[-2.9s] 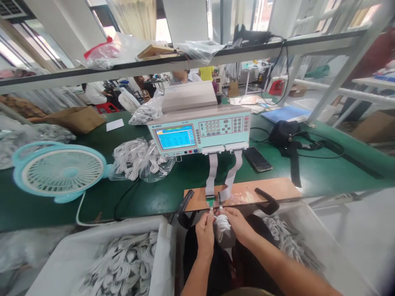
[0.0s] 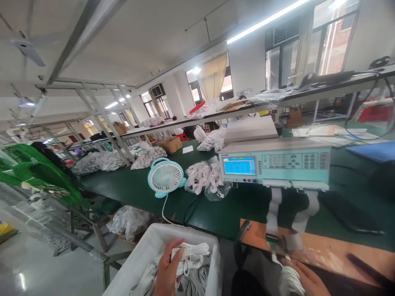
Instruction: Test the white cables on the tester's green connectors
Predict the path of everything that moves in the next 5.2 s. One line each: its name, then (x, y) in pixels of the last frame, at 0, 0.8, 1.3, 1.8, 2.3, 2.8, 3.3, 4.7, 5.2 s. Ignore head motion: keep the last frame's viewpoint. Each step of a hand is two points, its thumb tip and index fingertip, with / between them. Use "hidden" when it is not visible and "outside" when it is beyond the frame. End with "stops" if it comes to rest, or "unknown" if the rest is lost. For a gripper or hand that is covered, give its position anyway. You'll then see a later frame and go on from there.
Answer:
coiled white cable: (193, 253) outside outside outside outside (288, 285) (285, 281) outside hidden
coiled white cable: hidden hidden hidden hidden outside (274, 286) hidden hidden outside
left hand: (183, 248)/(185, 244) (286, 271)/(284, 285) (308, 293)/outside (300, 295)/outside (294, 288)/(293, 285) (279, 260)/(280, 275) (278, 257)/(279, 266) (288, 270)/(291, 281) (297, 283)/(297, 281)
right hand: (285, 259)/(282, 262) (291, 269)/(299, 285) outside (303, 284)/(303, 288) (292, 264)/(295, 274) (288, 256)/(292, 268) (288, 255)/(292, 268) (306, 276)/(315, 295) outside

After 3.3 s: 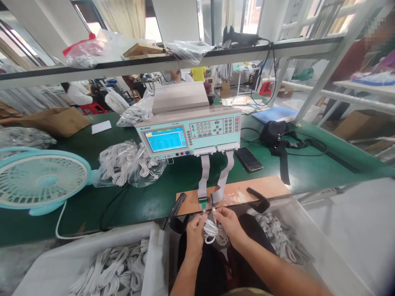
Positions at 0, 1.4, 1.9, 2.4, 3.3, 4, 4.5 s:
coiled white cable: (211, 231) (222, 242) hidden hidden hidden hidden hidden
coiled white cable: hidden hidden (224, 238) (223, 235) (216, 259) (217, 229) (216, 228)
left hand: (207, 215)/(209, 220) (213, 222)/(216, 227) (218, 230)/(219, 227) (218, 236)/(222, 244) (213, 228)/(212, 239) (211, 220)/(212, 220) (206, 216)/(209, 223)
right hand: (213, 211)/(217, 218) (224, 220)/(230, 228) (231, 252)/(225, 236) (231, 247)/(222, 235) (217, 248)/(214, 253) (214, 213)/(217, 222) (214, 210)/(214, 217)

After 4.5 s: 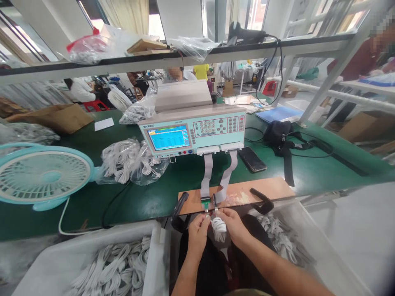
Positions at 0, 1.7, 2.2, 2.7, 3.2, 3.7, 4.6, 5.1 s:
coiled white cable: hidden outside (174, 263) (202, 259) (228, 256) (242, 243) outside outside
left hand: (208, 216)/(211, 224) outside (176, 261)/(184, 226) unknown

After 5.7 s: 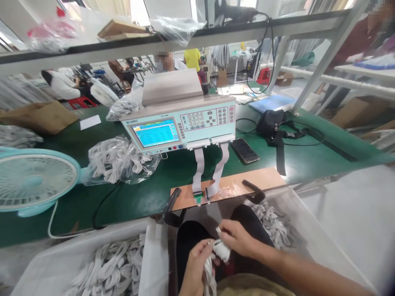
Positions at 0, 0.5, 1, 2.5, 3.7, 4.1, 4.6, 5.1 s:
coiled white cable: (222, 251) (210, 223) (210, 223) (213, 227) hidden hidden hidden hidden
coiled white cable: (209, 275) (202, 245) (197, 234) (206, 242) (223, 261) (220, 258) (213, 226) (210, 224)
left hand: (213, 244)/(217, 245) (205, 214)/(206, 213) (202, 211)/(204, 217) (206, 211)/(210, 218) (223, 252)/(223, 249) (216, 250)/(207, 246) (208, 217)/(208, 217) (203, 214)/(207, 218)
right hand: (223, 236)/(223, 240) (210, 209)/(212, 215) (207, 207)/(211, 213) (211, 211)/(215, 218) (223, 248)/(222, 251) (220, 246)/(218, 249) (213, 210)/(213, 214) (208, 207)/(212, 213)

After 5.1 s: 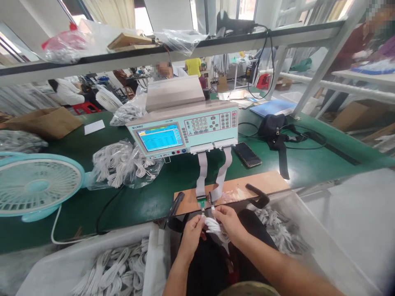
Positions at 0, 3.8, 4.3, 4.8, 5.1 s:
coiled white cable: hidden hidden hidden (224, 267) (214, 282)

